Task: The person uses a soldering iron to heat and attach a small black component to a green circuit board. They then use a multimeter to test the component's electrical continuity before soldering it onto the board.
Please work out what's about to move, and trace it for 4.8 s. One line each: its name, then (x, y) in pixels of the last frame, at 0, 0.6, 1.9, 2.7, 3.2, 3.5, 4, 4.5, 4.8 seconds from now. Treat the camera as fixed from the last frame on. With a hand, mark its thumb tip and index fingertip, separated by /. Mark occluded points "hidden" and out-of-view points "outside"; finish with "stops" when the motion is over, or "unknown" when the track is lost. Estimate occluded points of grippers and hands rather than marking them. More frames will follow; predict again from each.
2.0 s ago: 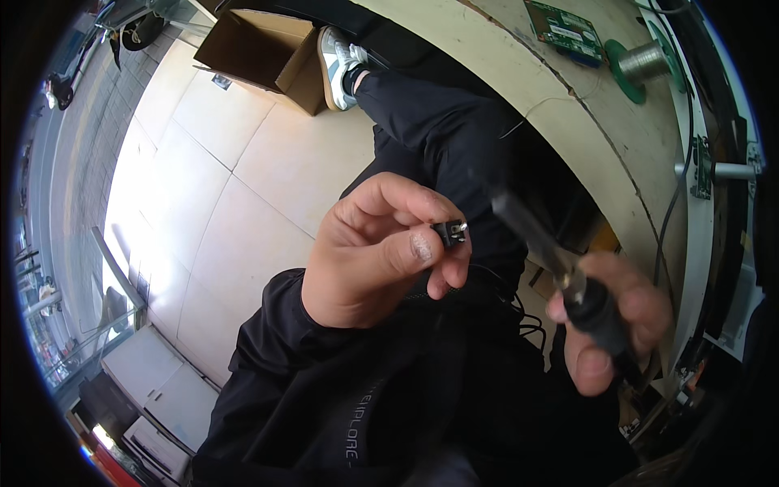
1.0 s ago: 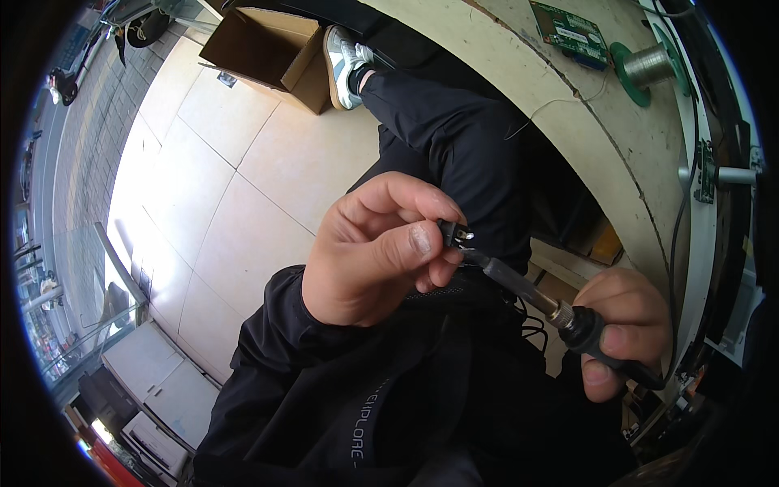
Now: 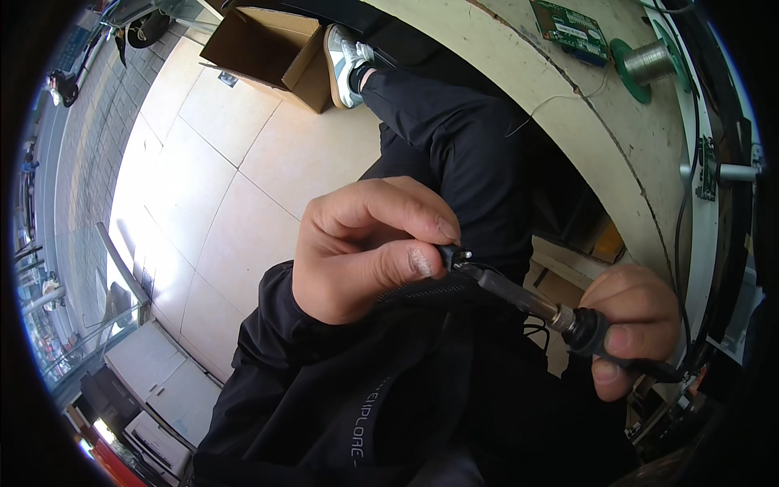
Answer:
small black component with metal pins: (454, 257) (450, 252) (450, 219) (387, 176) (405, 191) (409, 202) (418, 207) (415, 206) (406, 195)
black-handled soldering iron: (584, 330) (584, 323) (588, 293) (546, 205) (556, 292) (554, 295) (572, 306) (575, 288) (518, 56)
left hand: (429, 267)/(438, 228) (424, 253)/(441, 224) (415, 196)/(455, 195) (357, 154)/(384, 203) (367, 174)/(404, 218) (366, 180)/(412, 191) (377, 185)/(422, 199) (374, 179)/(416, 214) (367, 167)/(404, 218)
right hand: (590, 363)/(596, 346) (594, 358)/(602, 334) (591, 335)/(608, 301) (547, 282)/(580, 199) (586, 354)/(589, 284) (580, 363)/(587, 296) (577, 352)/(598, 309) (599, 357)/(616, 281) (514, 114)/(549, 64)

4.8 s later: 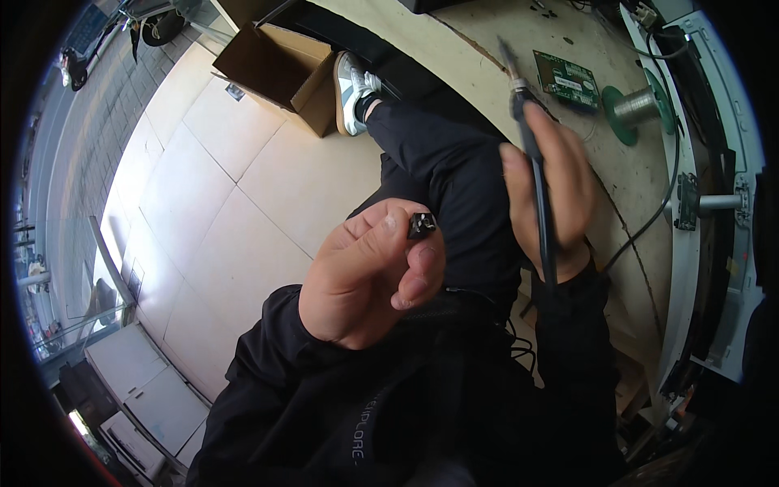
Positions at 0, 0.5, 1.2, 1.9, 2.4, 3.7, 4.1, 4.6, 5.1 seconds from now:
small black component with metal pins: (421, 225) (409, 215) (471, 170) (486, 178) (494, 190) (451, 220) (391, 222) (391, 203) (381, 218)
black-handled soldering iron: (523, 107) (538, 313) (591, 232) (585, 307) (580, 306) (733, 120) hidden (608, 261) hidden
left hand: (389, 197)/(418, 245) (371, 193)/(404, 239) (446, 147)/(471, 172) (454, 166)/(480, 167) (463, 195)/(475, 169) (422, 207)/(446, 211) (367, 208)/(392, 210) (369, 185)/(393, 201) (341, 201)/(368, 206)
right hand: (515, 159)/(550, 116) (543, 360)/(562, 321) (596, 288)/(616, 238) (583, 354)/(613, 308) (576, 352)/(607, 308) unknown

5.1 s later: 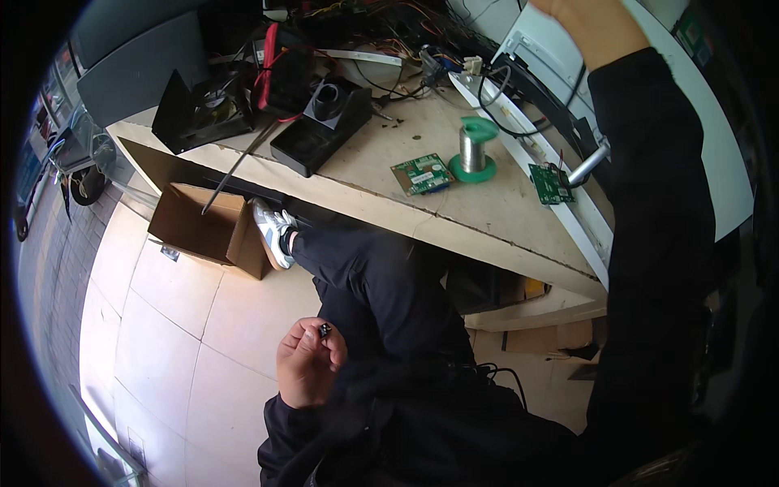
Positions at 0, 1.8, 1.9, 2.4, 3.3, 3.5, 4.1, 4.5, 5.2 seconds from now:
small black component with metal pins: (324, 330) (420, 276) (433, 267) (431, 250) (432, 258) (433, 274) (432, 296) (428, 295) (341, 293)
left hand: (292, 331)/(311, 327) (412, 289)/(410, 276) (426, 278)/(425, 265) (423, 257)/(421, 244) (424, 268)/(424, 254) (422, 282)/(422, 268) (419, 306)/(420, 289) (414, 306)/(414, 290) (334, 306)/(332, 285)
right hand: outside (419, 292)/(420, 267) (436, 277)/(431, 261) (436, 259)/(432, 251) (434, 265)/(437, 251) (436, 278)/(436, 256) (432, 300)/(436, 282) (431, 300)/(435, 281) (359, 275)/(356, 263)

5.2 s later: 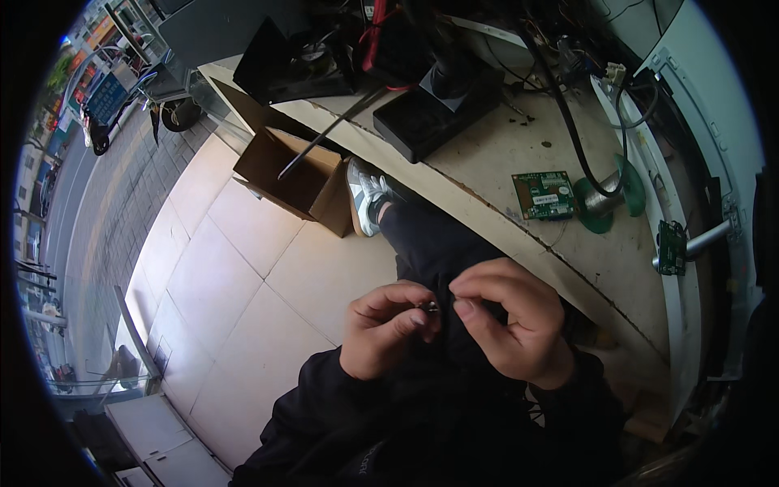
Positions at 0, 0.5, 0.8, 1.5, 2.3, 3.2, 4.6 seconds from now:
small black component with metal pins: (431, 308) (321, 147) (301, 218) (127, 226) (275, 278) hidden (441, 291)
red and black multimeter: (396, 43) (403, 10) (405, 9) outside (348, 346) (446, 336) (480, 317)
red and black test probes with leads: hidden hidden hidden hidden hidden (492, 341) (407, 297)
left hand: (417, 319)/(424, 295) (314, 162)/(318, 146) (292, 226)/(302, 212) (114, 254)/(120, 221) (266, 289)/(265, 264) (421, 268)/(419, 258) (434, 295)/(437, 285)
right hand: (459, 302)/(461, 288) (354, 85)/(371, 31) (377, 62)/(397, 11) (200, 110)/(157, 52) (388, 399)/(382, 391) (516, 364)/(510, 364) (493, 335)/(496, 327)

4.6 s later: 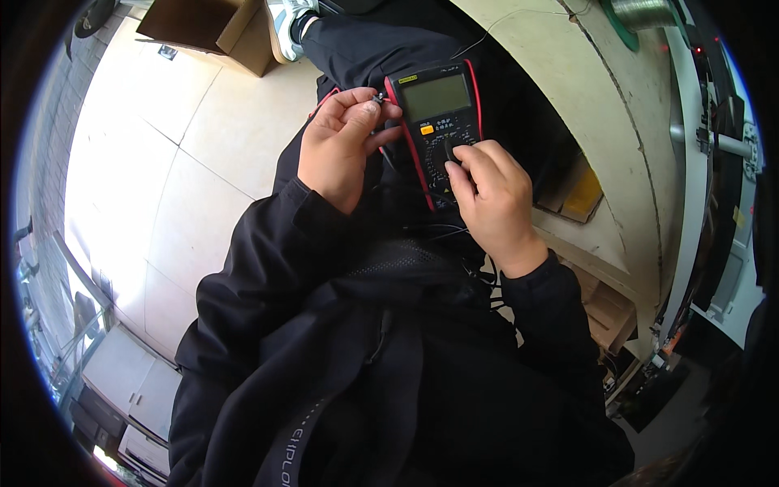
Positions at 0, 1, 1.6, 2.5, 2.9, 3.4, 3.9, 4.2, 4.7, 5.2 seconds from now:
small black component with metal pins: (379, 99) (382, 95) (419, 130) hidden hidden hidden hidden hidden (411, 192) (411, 192)
red and black multimeter: (439, 131) (441, 135) (426, 130) (51, 138) (37, 151) hidden (166, 86) (463, 173) (475, 162) (475, 162)
red and black test probes with leads: (326, 100) (326, 100) (326, 100) (361, 149) (358, 134) (592, 312) (649, 401) (635, 387) (532, 301) (515, 247)
left hand: (369, 103)/(374, 92) (369, 98)/(379, 94) (404, 136)/(409, 122) unknown
right hand: (454, 166)/(459, 155) (467, 167)/(457, 156) (443, 168)/(469, 117) (452, 250)/(472, 244) (222, 340)/(186, 250) (615, 338)/(627, 321) (670, 410)/(685, 397) (692, 421)/(692, 402) (571, 269)/(502, 289) (497, 249)/(475, 235)

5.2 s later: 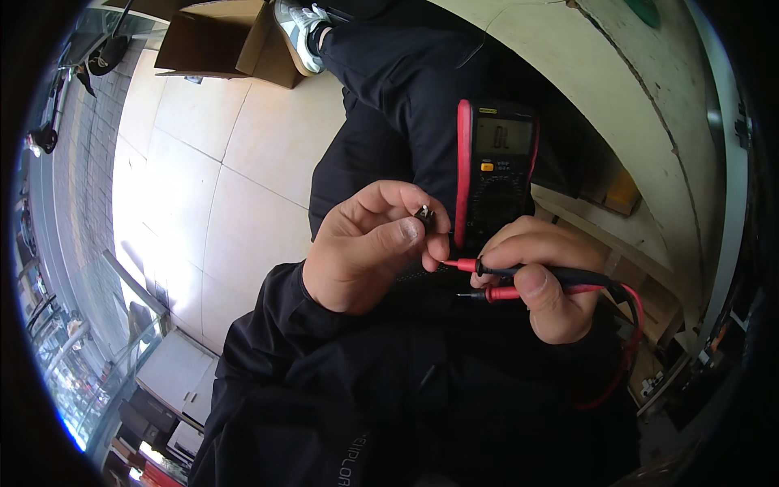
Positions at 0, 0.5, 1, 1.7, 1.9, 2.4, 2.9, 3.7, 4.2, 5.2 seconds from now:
small black component with metal pins: (424, 215) (419, 215) (424, 226) (412, 210) (411, 205) (422, 231) (431, 242) (430, 242) (426, 240) (427, 248)
red and black test probes with leads: (517, 280) (515, 249) (523, 241) (510, 269) (483, 280) (510, 243) (517, 241) (538, 231) (556, 237) (531, 243)
left hand: (407, 223)/(427, 198) (413, 230)/(414, 196) (421, 248)/(414, 193) (403, 222)/(407, 161) (395, 210)/(407, 161) (421, 253)/(401, 180) (424, 259)/(403, 206) (427, 256)/(407, 208) (420, 254)/(409, 215) (419, 262)/(405, 226)
right hand: (510, 273)/(489, 257) (510, 250)/(503, 222) (523, 230)/(503, 214) (497, 277)/(498, 237) (463, 299)/(469, 259) (526, 238)/(499, 215) (537, 217)/(503, 209) (547, 213)/(527, 204) (537, 206)/(533, 220) (560, 205)/(534, 211)

